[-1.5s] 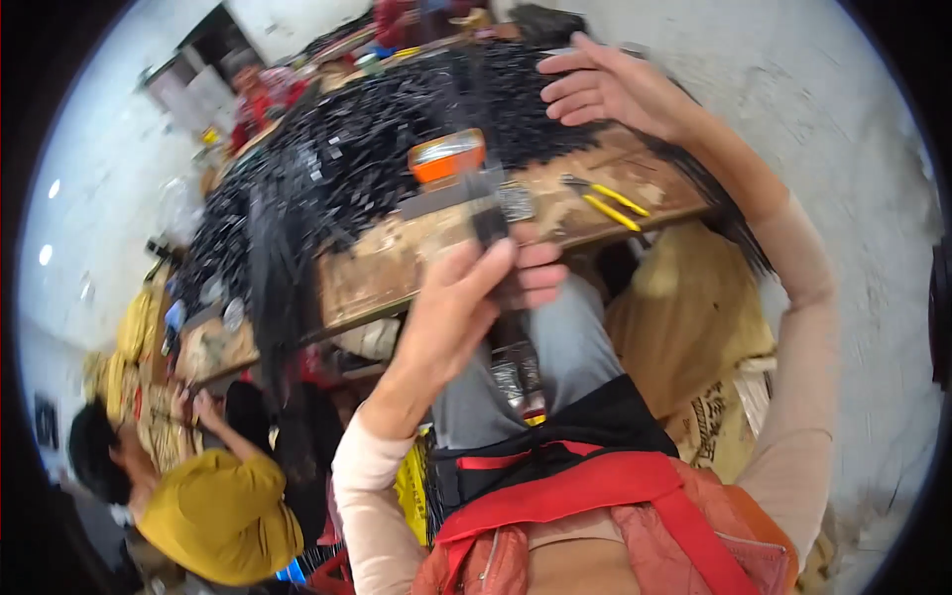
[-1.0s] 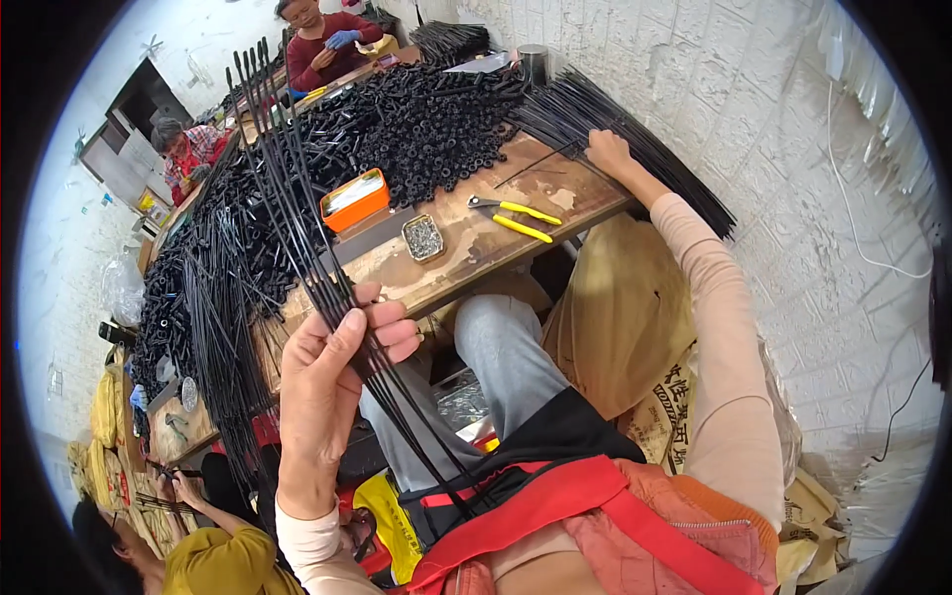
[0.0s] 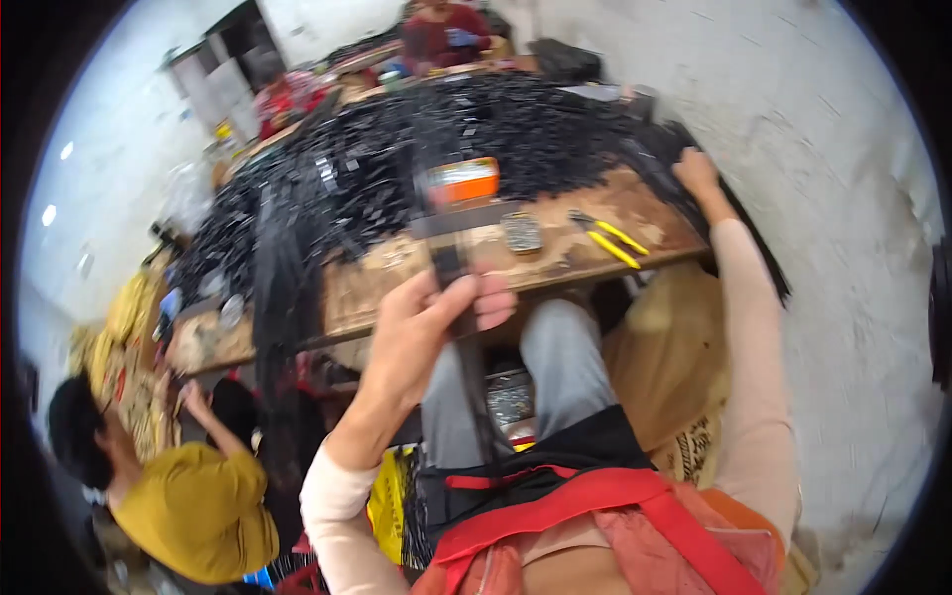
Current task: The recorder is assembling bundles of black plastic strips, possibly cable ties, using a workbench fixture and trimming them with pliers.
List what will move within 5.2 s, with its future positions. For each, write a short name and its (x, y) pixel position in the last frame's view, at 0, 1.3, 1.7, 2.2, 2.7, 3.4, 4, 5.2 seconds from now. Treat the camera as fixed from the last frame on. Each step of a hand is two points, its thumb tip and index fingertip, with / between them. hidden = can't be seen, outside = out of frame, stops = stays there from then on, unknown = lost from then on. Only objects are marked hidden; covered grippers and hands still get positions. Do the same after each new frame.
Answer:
bundle of black umbrella ribs: (452, 275) (455, 289) (467, 294) (459, 269) (464, 246) (453, 232) (453, 257) (454, 266)
thin silver wire: hidden hidden hidden hidden hidden hidden (450, 168) (457, 196)
left hand: (467, 277)/(483, 270) (438, 272)/(479, 273) (431, 236)/(470, 242) (451, 285)/(452, 264) (458, 272)/(461, 249) (469, 271)/(464, 234) (458, 240)/(450, 209) (448, 236)/(454, 221)
right hand: (679, 164)/(683, 160) (421, 211)/(402, 221) (476, 363)/(467, 360) (465, 308)/(453, 296) (500, 264)/(503, 256) (476, 169)/(474, 170) (469, 166)/(464, 162) (502, 215)/(475, 195)

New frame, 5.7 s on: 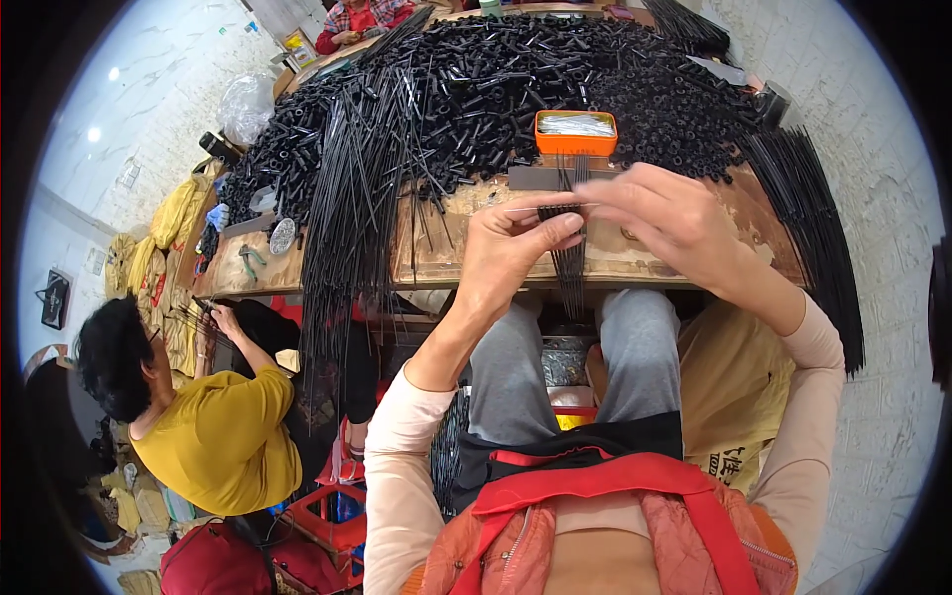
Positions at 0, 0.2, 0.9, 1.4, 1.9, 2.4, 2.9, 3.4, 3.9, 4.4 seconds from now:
bundle of black umbrella ribs: (570, 253) (568, 250) (575, 237) (575, 232) (574, 232) (573, 231) (573, 230) (573, 230) hidden hidden
thin silver wire: (577, 208) (584, 216) (583, 296) (555, 285) (557, 281) (559, 278) (561, 275) (567, 277) hidden hidden
left hand: (568, 221)/(575, 197) (571, 291)/(567, 235) (578, 300)/(604, 244) (580, 298)/(601, 244) unknown
right hand: (614, 216)/(588, 186) (634, 150)/(613, 128) (585, 120)/(583, 121) (606, 173)/(598, 163) (606, 173)/(597, 162) (588, 162)/(585, 153) (613, 158)/(604, 154) (609, 160)/(601, 153) (598, 160)/(594, 154) (593, 159)/(592, 153)

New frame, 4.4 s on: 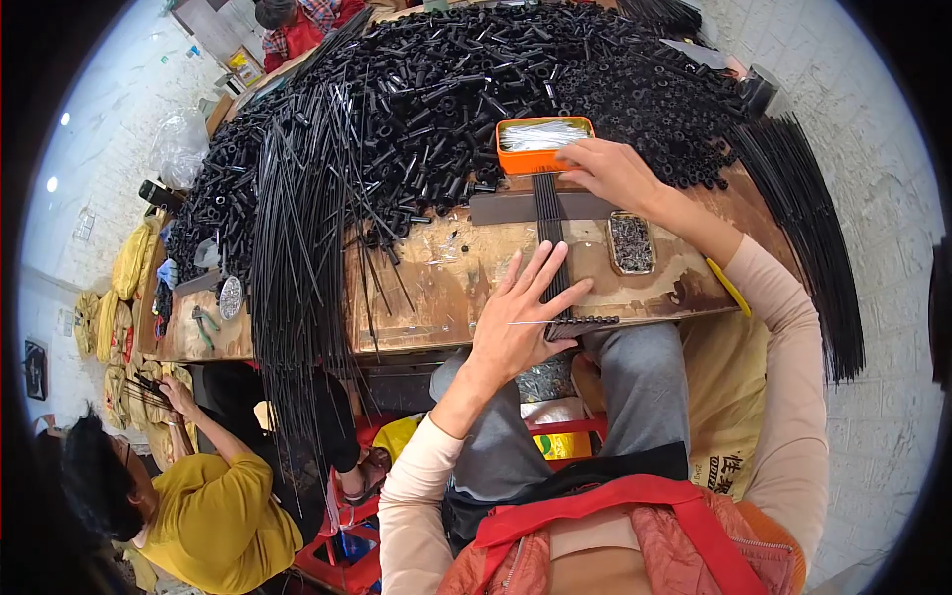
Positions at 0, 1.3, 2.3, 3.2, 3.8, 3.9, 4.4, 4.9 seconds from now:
bundle of black umbrella ribs: hidden (552, 339) (552, 352) (553, 352) (554, 308) (563, 312) (614, 368) (686, 358)
thin silver wire: hidden (537, 495) (545, 527) (547, 528) hidden hidden hidden hidden
thin silver wire: (541, 174) (556, 189) (548, 191) (544, 191) hidden hidden hidden hidden
right hand: (571, 175)/(570, 168) (600, 190)/(579, 180) (597, 185)/(584, 184) (576, 184)/(568, 179) (558, 381)/(534, 361) (558, 368)/(540, 362) (743, 184)/(752, 63) (642, 140)/(648, 256)

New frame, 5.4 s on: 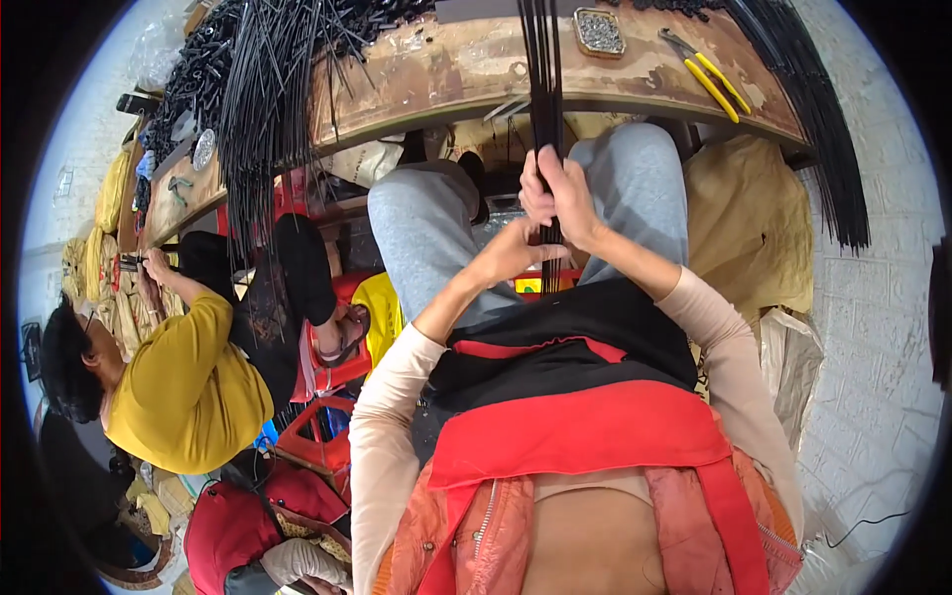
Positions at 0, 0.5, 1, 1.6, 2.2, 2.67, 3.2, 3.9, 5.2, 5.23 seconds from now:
bundle of black umbrella ribs: (547, 156) (575, 119) (588, 98) (558, 173) (549, 157) (557, 156) (553, 158) (550, 164) (548, 249) (548, 250)
thin silver wire: hidden hidden hidden (557, 117) hidden hidden hidden (546, 123) (534, 141) (533, 141)
black plastic umbrella hub: hidden hidden hidden hidden hidden hidden hidden (443, 22) (457, 132) (457, 131)
black plastic umbrella runner tube: hidden hidden hidden hidden hidden hidden hidden (420, 25) (423, 154) (423, 155)
left hand: (566, 252)/(568, 233) (523, 257)/(528, 252) (533, 263)/(537, 258) (530, 283)/(531, 277) outside outside (401, 18)/(396, 3) (451, 27)/(450, 28) (449, 136)/(465, 128) (449, 136)/(466, 129)
right hand: (546, 139)/(543, 186) (581, 46)/(559, 104) (594, 54)/(572, 109) (552, 167)/(536, 167) (531, 166)/(527, 159) (535, 157)/(532, 151) (533, 158)/(529, 154) (541, 156)/(527, 154) (522, 209)/(520, 209) (522, 209)/(520, 209)

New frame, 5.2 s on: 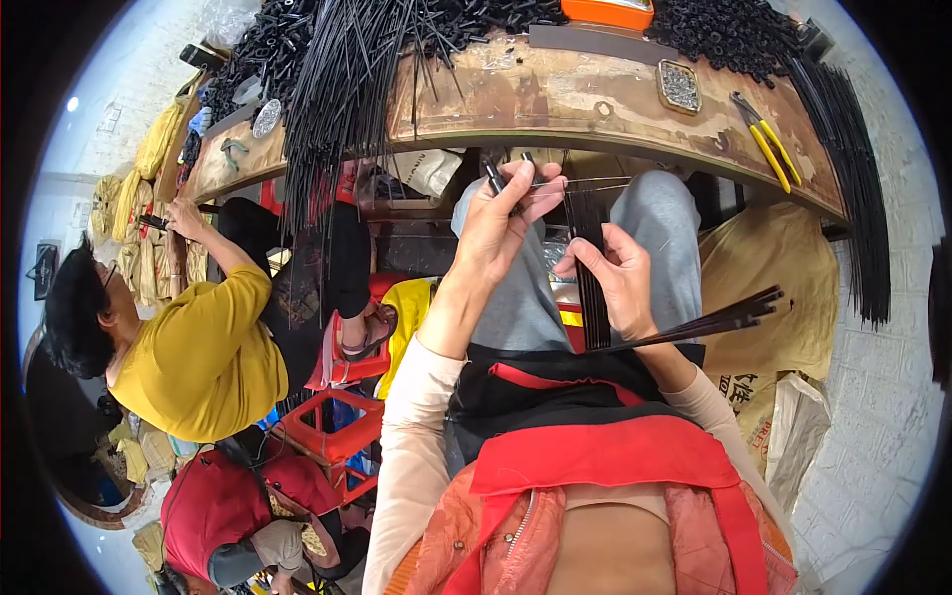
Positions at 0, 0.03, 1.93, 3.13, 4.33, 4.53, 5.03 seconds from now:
black plastic umbrella hub: (528, 162) (528, 161) (538, 170) (550, 183) (561, 181) (566, 186) (569, 188)
black plastic umbrella runner tube: (494, 176) (494, 177) (494, 186) (489, 206) (515, 204) (520, 208) (546, 128)
left hand: (521, 164)/(535, 159) (522, 165)/(536, 161) (533, 176)/(535, 152) (539, 202)/(543, 180) (550, 201)/(566, 191) (557, 209)/(576, 200) (577, 123)/(600, 133)
right hand: (575, 243)/(572, 242) (575, 243)/(572, 243) (576, 239)/(572, 239) (571, 242)/(568, 237) (588, 235)/(574, 224) (591, 238)/(575, 226) (593, 236)/(572, 213)

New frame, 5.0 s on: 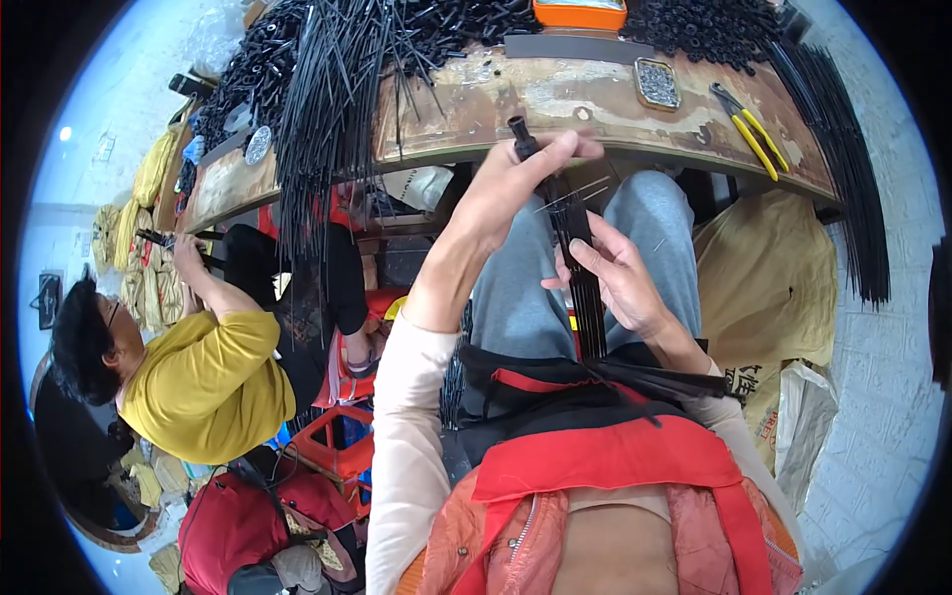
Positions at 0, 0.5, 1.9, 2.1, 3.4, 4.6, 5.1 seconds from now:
bundle of black umbrella ribs: (583, 283) (579, 277) (577, 278) (578, 280) (558, 274) (543, 249) (540, 253)
thin silver wire: (576, 196) (570, 192) (565, 190) (566, 190) (573, 189) (549, 183) (540, 192)
black plastic umbrella runner tube: (524, 140) (534, 159) (534, 163) (536, 166) (532, 162) (497, 153) (494, 167)
left hand: (552, 132)/(578, 139) (552, 176)/(572, 170) (533, 172)/(534, 162) (533, 174)/(543, 163) (538, 211)/(532, 187) (513, 206)/(519, 168) (508, 216)/(520, 180)
right hand: (579, 242)/(558, 220) (571, 242)/(549, 220) (569, 236)/(549, 214) (572, 234)/(551, 212) (565, 235)/(550, 212) (550, 234)/(538, 226) (550, 243)/(539, 234)

